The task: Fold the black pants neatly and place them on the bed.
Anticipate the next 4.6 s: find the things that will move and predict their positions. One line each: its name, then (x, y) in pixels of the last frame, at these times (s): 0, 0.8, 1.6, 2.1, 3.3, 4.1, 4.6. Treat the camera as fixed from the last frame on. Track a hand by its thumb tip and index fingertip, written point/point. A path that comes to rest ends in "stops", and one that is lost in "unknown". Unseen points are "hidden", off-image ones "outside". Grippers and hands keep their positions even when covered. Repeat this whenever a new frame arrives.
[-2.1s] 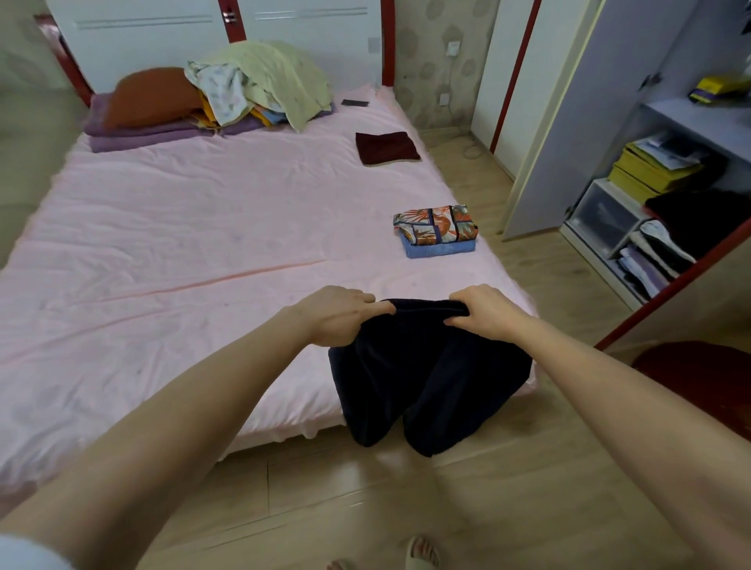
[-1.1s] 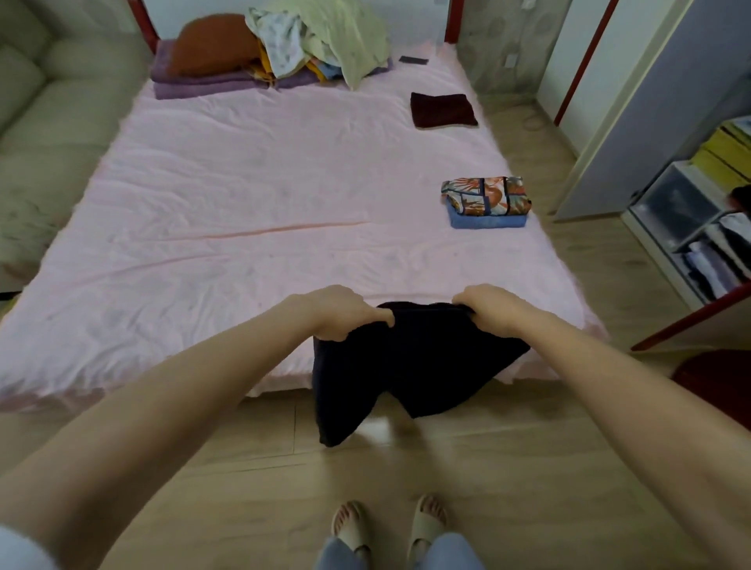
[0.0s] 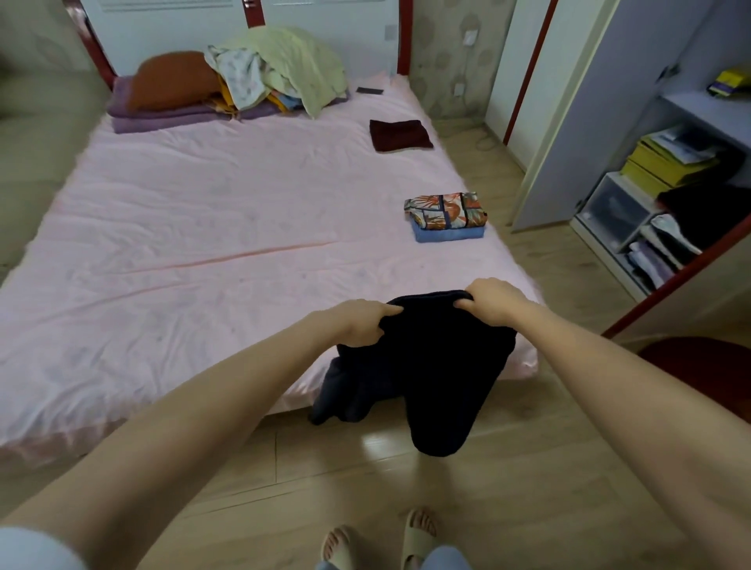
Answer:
black pants: (425, 362) (384, 362) (363, 367) (368, 357) (350, 290) (375, 306) (369, 296)
left hand: (378, 326)/(402, 305) (403, 322)/(394, 287) (352, 329)/(361, 304) (354, 306)/(360, 279) (299, 183)/(307, 191) (288, 254)/(276, 276) (305, 217)/(300, 237)
right hand: (454, 302)/(469, 310) (408, 295)/(390, 324) (409, 294)/(408, 295) (389, 266)/(382, 267) (397, 310)/(385, 304) (454, 287)/(455, 290) (450, 287)/(447, 291)

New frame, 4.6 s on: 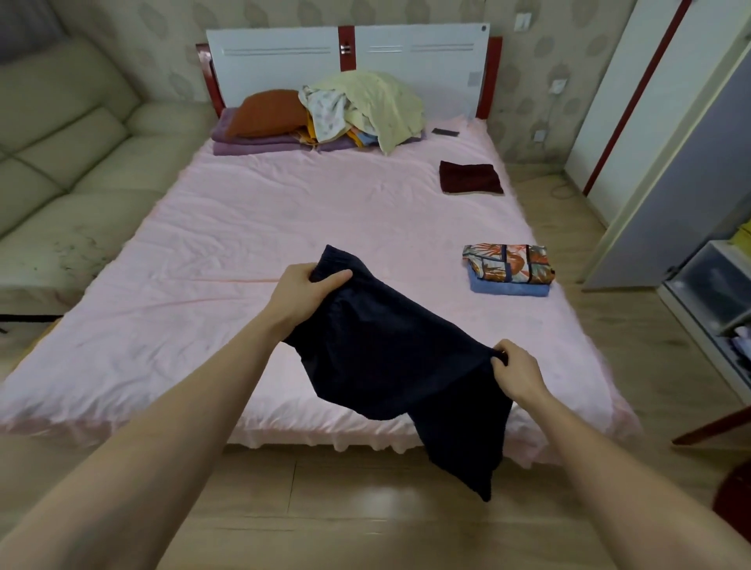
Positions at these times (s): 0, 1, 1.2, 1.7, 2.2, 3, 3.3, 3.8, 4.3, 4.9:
black pants: (405, 358) (371, 326) (303, 328) (216, 326) (223, 325) (239, 314) (241, 306) (245, 305) (246, 308) (259, 294)
left hand: (348, 269)/(342, 287) (263, 310)/(269, 309) (202, 310)/(201, 313) (137, 312)/(134, 310) (199, 300)/(198, 294) (308, 327)/(314, 324) (309, 334)/(304, 337) (323, 342)/(338, 324) (324, 352)/(324, 355) (366, 317)/(370, 315)
right hand: (498, 359)/(494, 364) (432, 279)/(433, 285) (352, 277)/(349, 282) (242, 282)/(242, 289) (251, 293)/(254, 293) (354, 338)/(350, 334) (326, 350)/(335, 356) (355, 344)/(349, 337) (357, 356)/(366, 354) (371, 317)/(371, 315)

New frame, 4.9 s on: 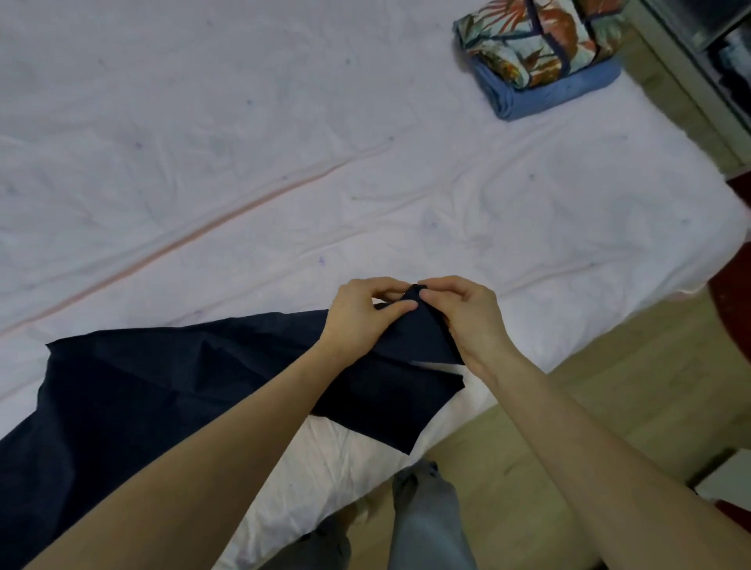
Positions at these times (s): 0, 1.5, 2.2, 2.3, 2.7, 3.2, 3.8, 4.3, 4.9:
black pants: (129, 405) (193, 346) (174, 408) (174, 395) (308, 375) (357, 318) (351, 324) (348, 327) (391, 315)
left hand: (413, 299)/(415, 287) (414, 319)/(418, 315) (408, 367)/(411, 369) (415, 360)/(418, 359) (412, 243)/(400, 252) (412, 195)/(410, 197) (416, 192)/(415, 197) (412, 189)/(410, 192) (451, 187)/(458, 183)
right hand: (422, 291)/(418, 286) (467, 281)/(465, 285) (438, 405)/(449, 393) (461, 373)/(463, 381) (458, 229)/(459, 246) (454, 248)/(463, 249) (464, 267)/(468, 254) (457, 274)/(468, 280) (481, 222)/(501, 208)

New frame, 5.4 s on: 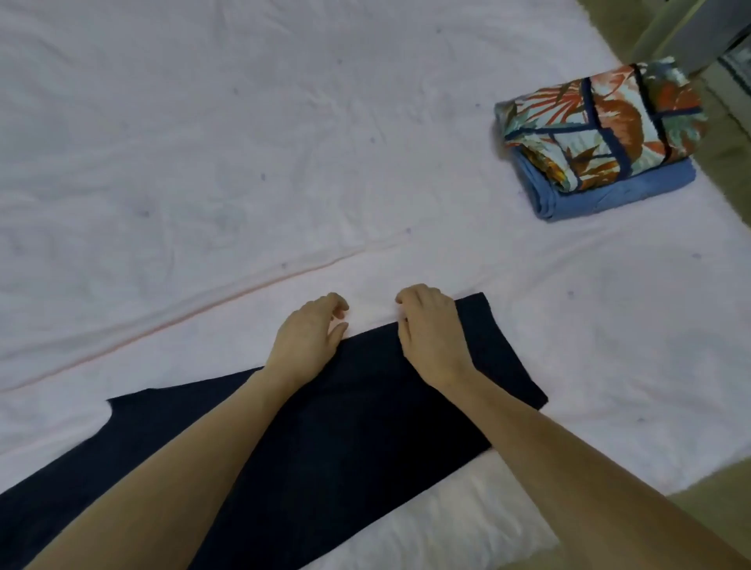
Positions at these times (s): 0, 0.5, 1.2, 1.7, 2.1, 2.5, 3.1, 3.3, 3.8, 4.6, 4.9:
black pants: (276, 476) (183, 510) (147, 516) (114, 502) (190, 475) (252, 463) (283, 448) (253, 482) (238, 487) (169, 501) (140, 526)
left hand: (342, 321)/(345, 307) (131, 429)/(141, 412) (134, 393)/(139, 392) (275, 389)/(272, 356) (398, 318)/(386, 312) (433, 303)/(426, 300) (460, 357)/(434, 312) (382, 382)/(354, 346) outside outside outside
right hand: (408, 319)/(400, 305) (203, 394)/(208, 378) (204, 379)/(211, 379) (331, 336)/(328, 343) (468, 314)/(489, 313) (488, 312)/(502, 324) (549, 334)/(569, 301) (440, 396)/(436, 366) (80, 543)/(84, 524) outside outside

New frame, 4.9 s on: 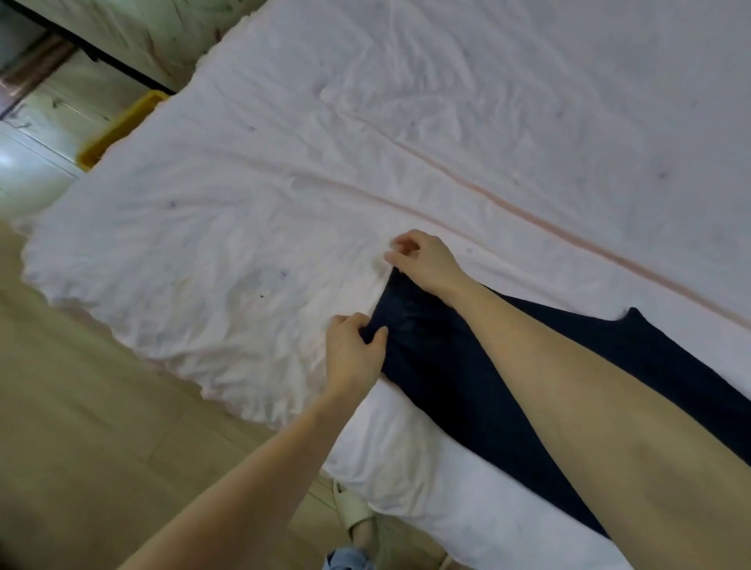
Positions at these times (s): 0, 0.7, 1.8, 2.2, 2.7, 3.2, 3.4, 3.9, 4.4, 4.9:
black pants: (575, 394) (559, 401) (565, 409) (565, 409) (573, 400) (621, 421) (548, 423) (505, 378) (502, 379) (439, 358)
left hand: (380, 326)/(378, 341) (398, 315)/(400, 324) (561, 386)/(567, 333) outside outside outside outside (402, 261)/(426, 294) (376, 264)/(373, 236) (602, 411)/(620, 351)
right hand: (390, 254)/(391, 248) (426, 255)/(418, 259) (652, 403)/(668, 380) outside outside outside outside (391, 315)/(407, 279) (426, 315)/(411, 295) (651, 338)/(625, 317)

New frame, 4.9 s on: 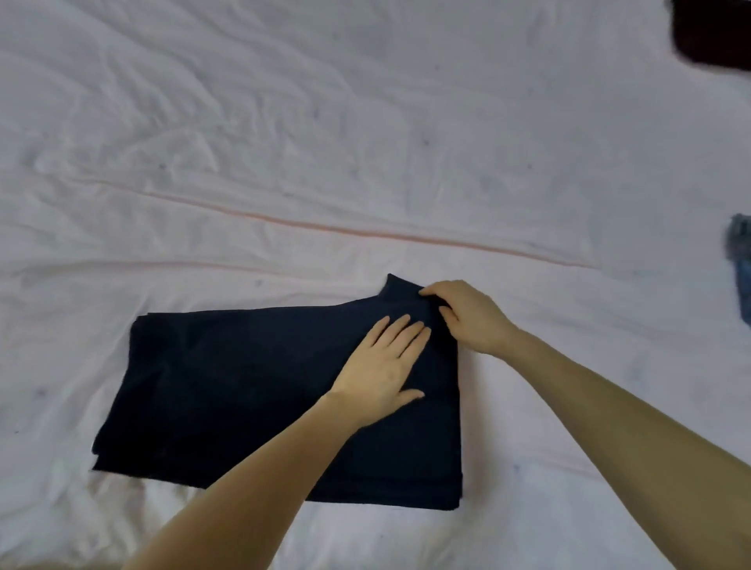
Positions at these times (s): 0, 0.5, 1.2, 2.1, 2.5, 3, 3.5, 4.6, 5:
black pants: (287, 394) (294, 389) (289, 365) (306, 353) (305, 353) (298, 353) (300, 358) (289, 371) (303, 376)
left hand: (423, 392)/(422, 329) (431, 418)/(427, 315) (438, 392)/(446, 358) (452, 395)/(446, 362) (451, 397)/(447, 362) (443, 374)/(466, 344) (437, 369)/(454, 328) (340, 350)/(320, 326) (318, 462)/(319, 446)
right hand: (444, 305)/(423, 293) (473, 310)/(460, 303) (441, 478)/(456, 444) (477, 501)/(481, 476) (481, 508)/(471, 491) (439, 431)/(440, 394) (418, 490)/(445, 456) (439, 399)/(435, 389) (419, 386)/(418, 357)

